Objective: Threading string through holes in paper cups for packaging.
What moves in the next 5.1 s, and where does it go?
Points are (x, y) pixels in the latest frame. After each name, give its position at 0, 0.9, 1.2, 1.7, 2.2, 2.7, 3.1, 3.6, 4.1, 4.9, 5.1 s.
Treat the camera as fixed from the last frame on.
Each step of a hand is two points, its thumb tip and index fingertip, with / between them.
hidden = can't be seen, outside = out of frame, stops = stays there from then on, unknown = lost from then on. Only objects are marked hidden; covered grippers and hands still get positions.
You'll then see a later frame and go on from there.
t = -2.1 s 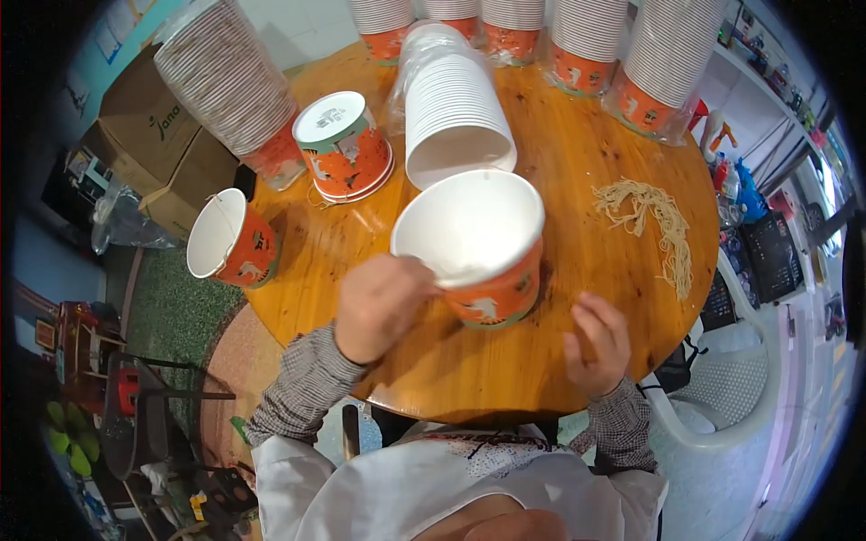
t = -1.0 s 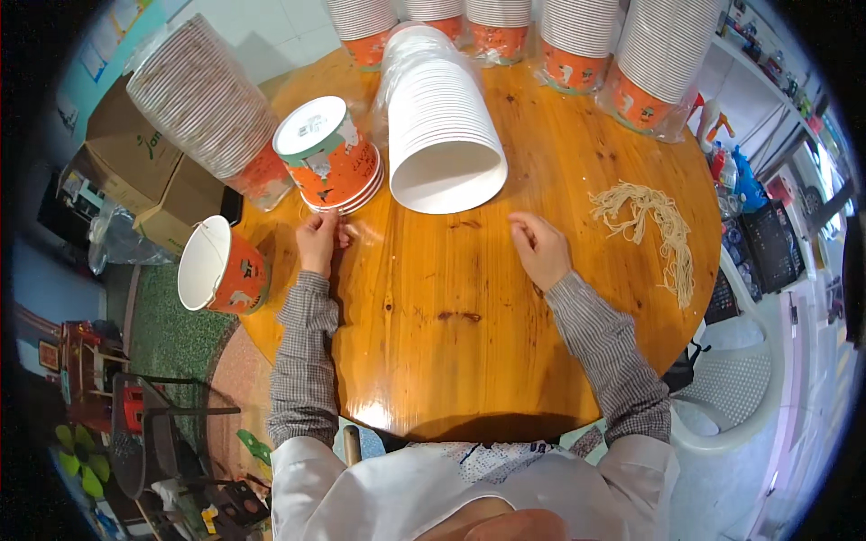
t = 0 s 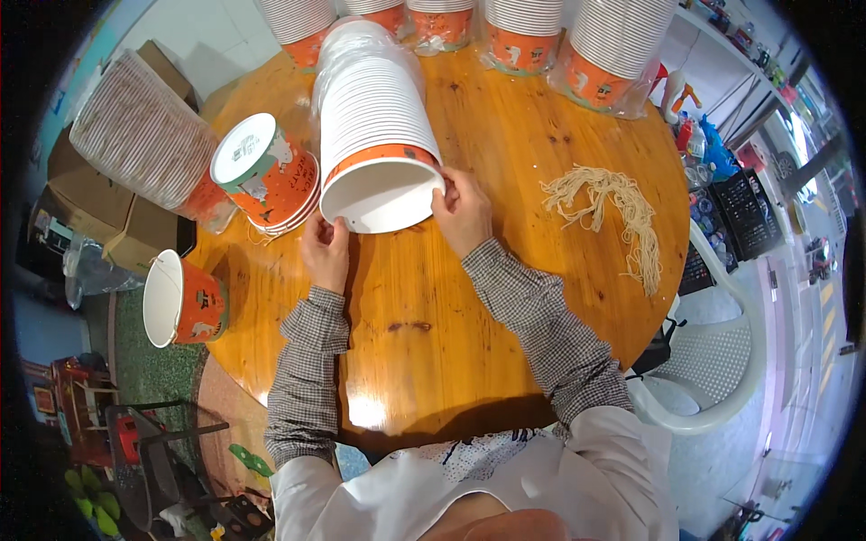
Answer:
orange Halloween paper cup: (383, 187) (417, 227) (448, 226) (438, 220) (438, 220) (438, 220) (438, 220) (436, 221) (449, 226) (447, 227) (438, 236)
left hand: (341, 216)/(337, 211) (374, 257)/(360, 256) (420, 305)/(421, 310) (599, 321)/(582, 318) (675, 362)/(677, 353) (507, 301)/(511, 307) (514, 272)/(515, 281) (501, 277)/(497, 279) (503, 282)/(499, 279) (500, 288)/(497, 260) (494, 294)/(493, 268)
right hand: (439, 190)/(446, 171) (571, 221)/(572, 217) (543, 248)/(543, 250) (532, 244)/(532, 243) (578, 252)/(576, 246) (539, 252)/(535, 246) (527, 273)/(523, 267) (512, 278)/(512, 266) (517, 276)/(518, 275) (530, 251)/(524, 252) (518, 265)/(512, 263)

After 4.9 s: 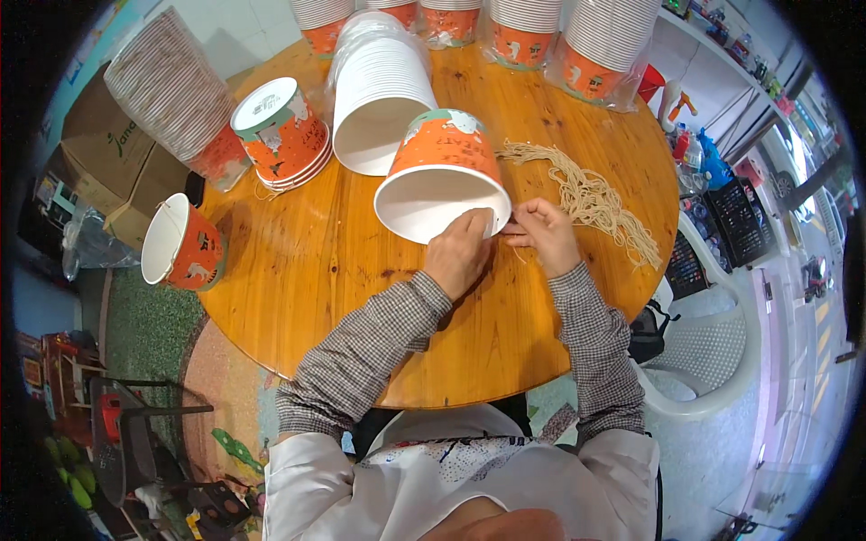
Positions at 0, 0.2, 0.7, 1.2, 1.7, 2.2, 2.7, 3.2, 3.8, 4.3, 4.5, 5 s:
orange Halloween paper cup: (444, 174) (435, 178) (431, 178) (439, 179) (464, 184) (437, 181) (437, 180) (434, 187) stops
piece of beige twine: (516, 241) (497, 231) (484, 227) (489, 226) (533, 225) (530, 209) (511, 228) (495, 232) (522, 206) (488, 238) (485, 235) (483, 229)
left hand: (492, 242)/(490, 211) (486, 245)/(486, 217) (473, 246)/(471, 211) (478, 248)/(479, 220) (469, 237)/(468, 234) (456, 236)/(456, 231) (460, 235)/(462, 231) (492, 243)/(495, 238) (462, 227)/(466, 231) (459, 224)/(461, 220) (459, 224)/(463, 217) (473, 236)/(478, 233)
right hand: (522, 208)/(516, 211) (509, 217)/(504, 217) (498, 229)/(497, 228) (493, 231)/(496, 228) (550, 217)/(552, 211) (607, 173)/(600, 158) (523, 230)/(523, 224) (500, 245)/(501, 238) (577, 194)/(580, 181) (492, 246)/(493, 238) (502, 236)/(503, 232) (492, 216)/(493, 213)

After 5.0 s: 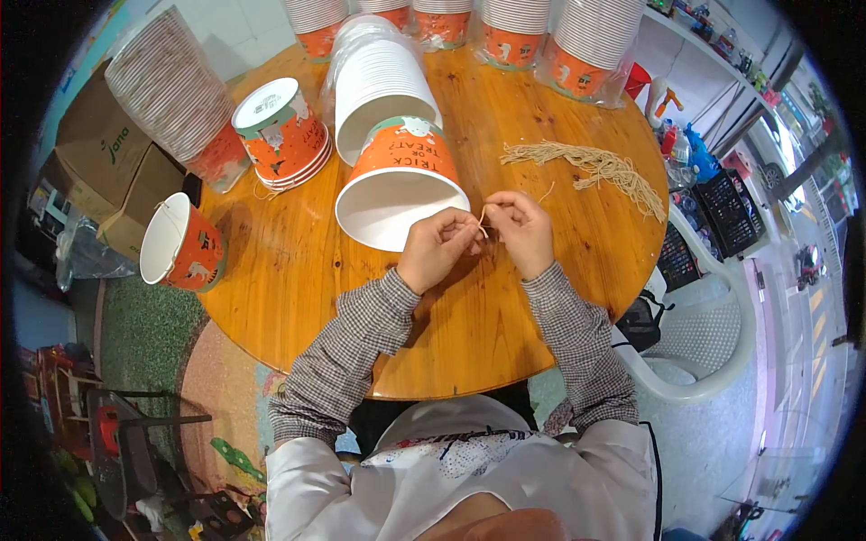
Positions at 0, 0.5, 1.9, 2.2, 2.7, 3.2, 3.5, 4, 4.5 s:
piece of beige twine: (483, 220) (479, 218) (507, 180) (495, 210) (506, 209) (519, 211) (512, 213) (509, 199) (510, 199)
left hand: (474, 226)/(478, 225) (469, 219)/(472, 221) (484, 175)/(481, 185) (493, 164)/(493, 176) (505, 177)/(508, 182) (511, 188)/(511, 194) (504, 184)/(504, 189) (502, 183)/(502, 189) (500, 190)/(496, 185)
right hand: (491, 208)/(492, 204) (487, 222)/(489, 217) (538, 179)/(541, 171) (524, 203)/(528, 193) (528, 189)/(533, 185) (527, 174)/(525, 177) (519, 189)/(519, 183) stops

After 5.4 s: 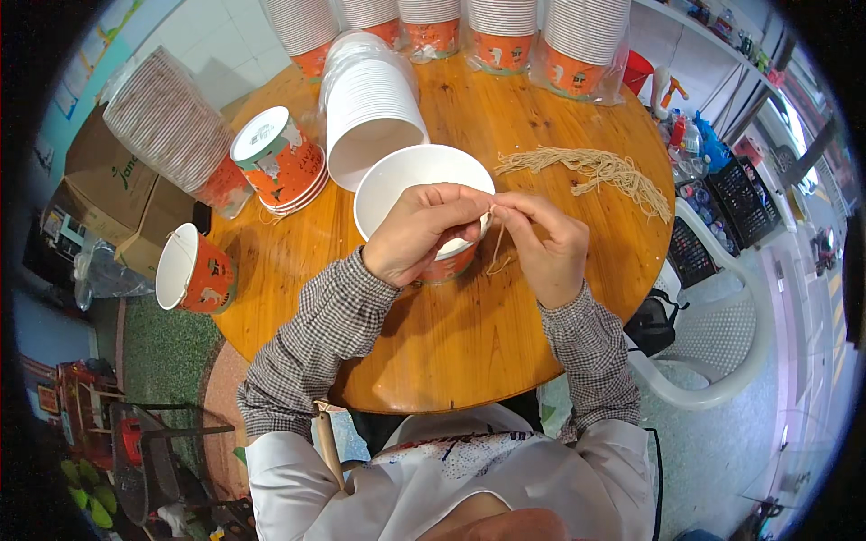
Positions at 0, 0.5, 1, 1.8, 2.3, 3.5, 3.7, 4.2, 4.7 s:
orange Halloween paper cup: (424, 208) (424, 208) (424, 208) (424, 208) (424, 208) (419, 225) (403, 204) (382, 193) (382, 193)
piece of beige twine: (498, 231) (506, 222) (509, 214) (513, 200) (520, 193) (514, 234) (477, 236) (445, 242) (474, 210)
left hand: (482, 200)/(493, 209) (494, 209)/(498, 214) (492, 230)/(484, 230) (504, 194)/(503, 194) (507, 208)/(507, 210) (403, 276)/(404, 270) (369, 246)/(376, 238) (426, 268)/(435, 254) (396, 245)/(400, 227)
right hand: (505, 208)/(504, 193) (519, 198)/(518, 191) (544, 183)/(540, 185) (521, 211)/(516, 208) (537, 192)/(539, 192) (604, 191)/(608, 192) (559, 222)/(563, 224) (466, 200)/(462, 193) (556, 161)/(546, 150)

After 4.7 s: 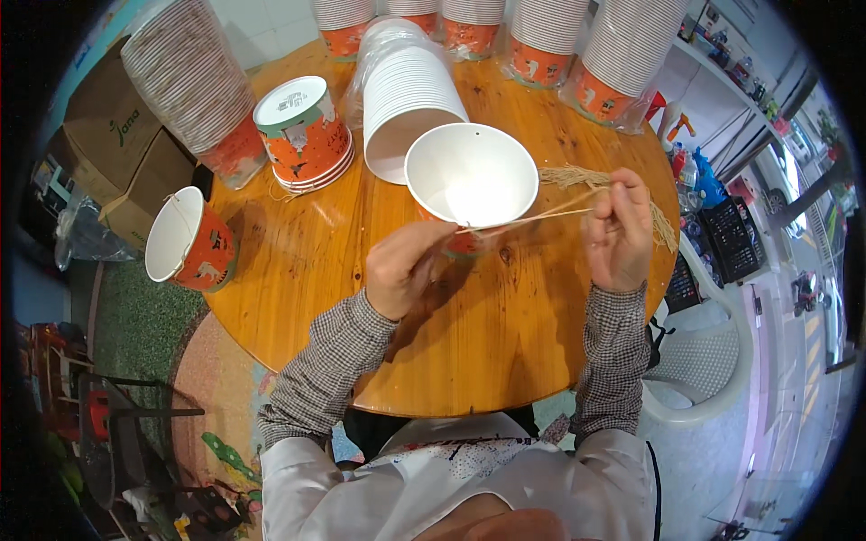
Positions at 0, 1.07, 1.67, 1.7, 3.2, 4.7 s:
orange Halloween paper cup: (471, 184) (471, 184) (471, 184) (471, 184) (477, 199) (450, 213)
piece of beige twine: (534, 218) (481, 246) (481, 253) (482, 253) (545, 222) (490, 227)
left hand: (443, 240)/(453, 222) (460, 219)/(460, 227) (465, 226)/(461, 219) (466, 227)/(460, 215) (452, 252)/(452, 243) (470, 286)/(467, 266)
right hand: (616, 185)/(608, 173) (478, 223)/(479, 218) (486, 222)/(489, 222) (489, 219)/(492, 220) (676, 186)/(669, 181) (561, 184)/(554, 183)

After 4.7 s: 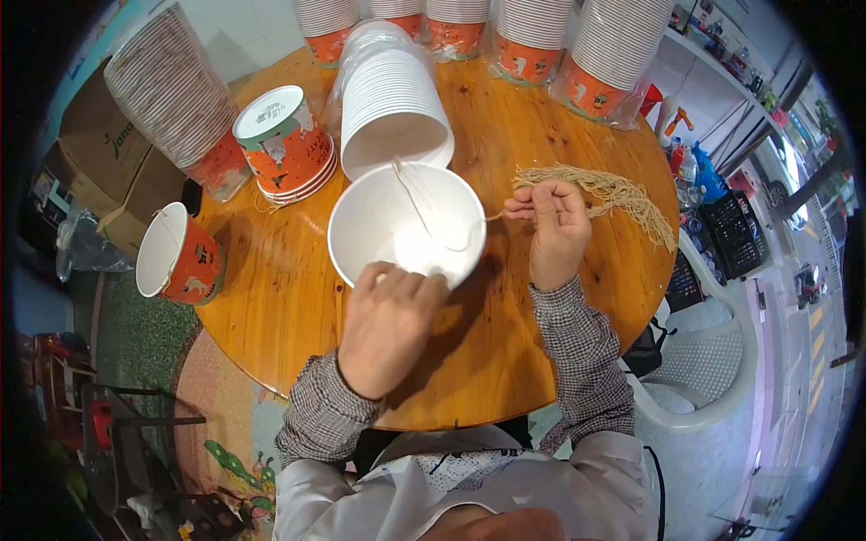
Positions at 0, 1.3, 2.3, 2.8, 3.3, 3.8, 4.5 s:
orange Halloween paper cup: (407, 230) (402, 205) (440, 209) (426, 211) (422, 216) stops
piece of beige twine: (467, 237) (417, 219) (429, 224) (424, 218) (443, 212) (428, 223) (437, 211)
left hand: (444, 301)/(440, 281) (424, 255)/(428, 231) (434, 281)/(431, 277) (440, 263)/(435, 243) (431, 263)/(430, 261) (433, 262)/(432, 255) (425, 252)/(424, 246)
right hand: (541, 187)/(534, 187) (447, 257)/(454, 247) (464, 247)/(473, 229) (451, 253)/(459, 244) (439, 275)/(473, 238) (457, 261)/(458, 248) (462, 256)/(461, 236)

